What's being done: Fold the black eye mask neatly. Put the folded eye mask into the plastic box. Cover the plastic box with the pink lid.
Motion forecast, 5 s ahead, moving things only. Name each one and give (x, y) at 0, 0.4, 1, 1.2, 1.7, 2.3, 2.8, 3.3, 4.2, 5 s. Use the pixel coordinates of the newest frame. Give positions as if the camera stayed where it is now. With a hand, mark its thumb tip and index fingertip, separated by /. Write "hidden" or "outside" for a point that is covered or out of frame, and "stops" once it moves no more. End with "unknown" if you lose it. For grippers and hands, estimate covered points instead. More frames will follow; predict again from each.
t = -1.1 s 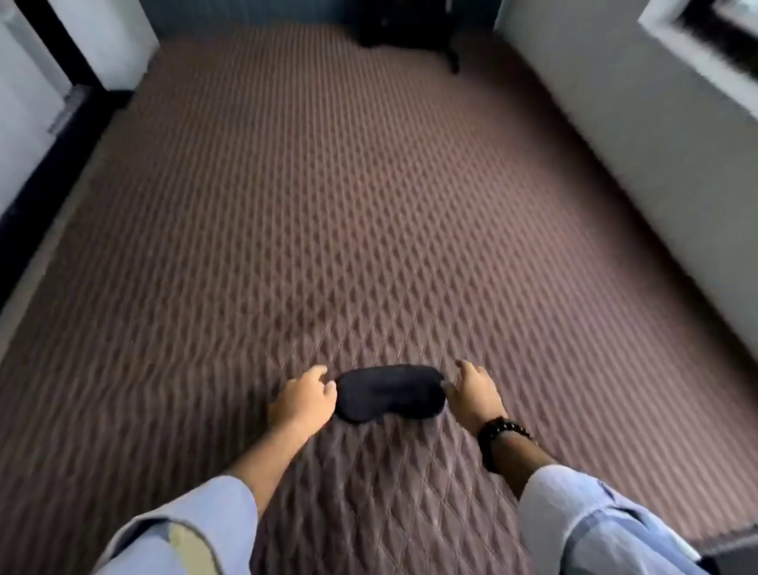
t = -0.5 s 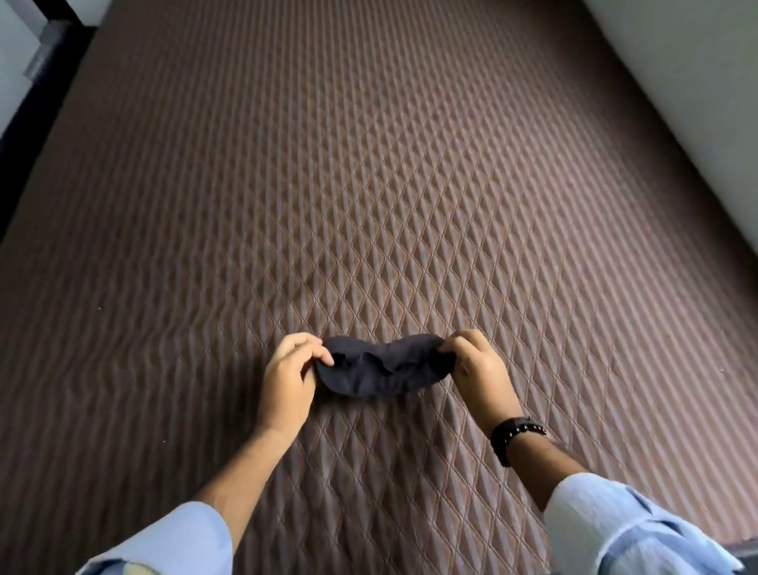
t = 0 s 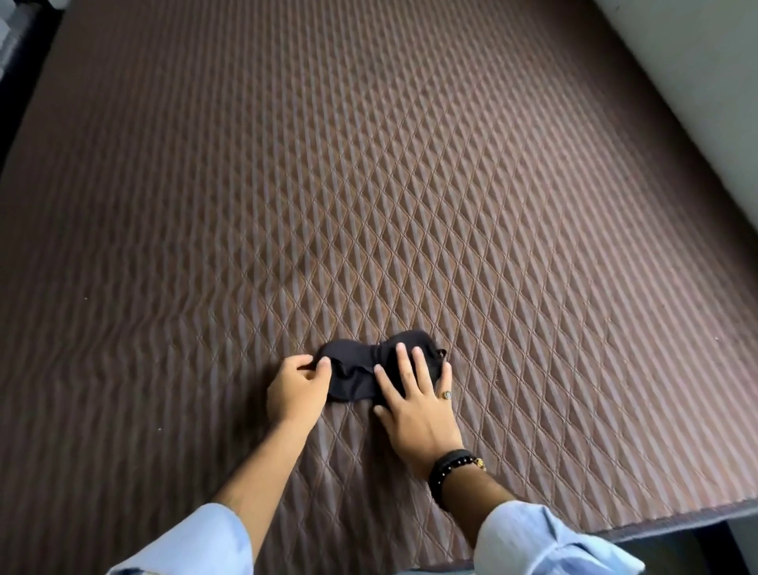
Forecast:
black eye mask: (378, 368) (425, 356) (413, 366) (433, 366) outside hidden hidden hidden hidden hidden
left hand: (323, 356)/(313, 359) (426, 354)/(416, 346) (390, 367)/(387, 357) (417, 367)/(406, 371) outside unknown
right hand: (379, 409)/(380, 368) (404, 412)/(400, 380) (433, 362)/(435, 359) (452, 381)/(459, 382) outside unknown

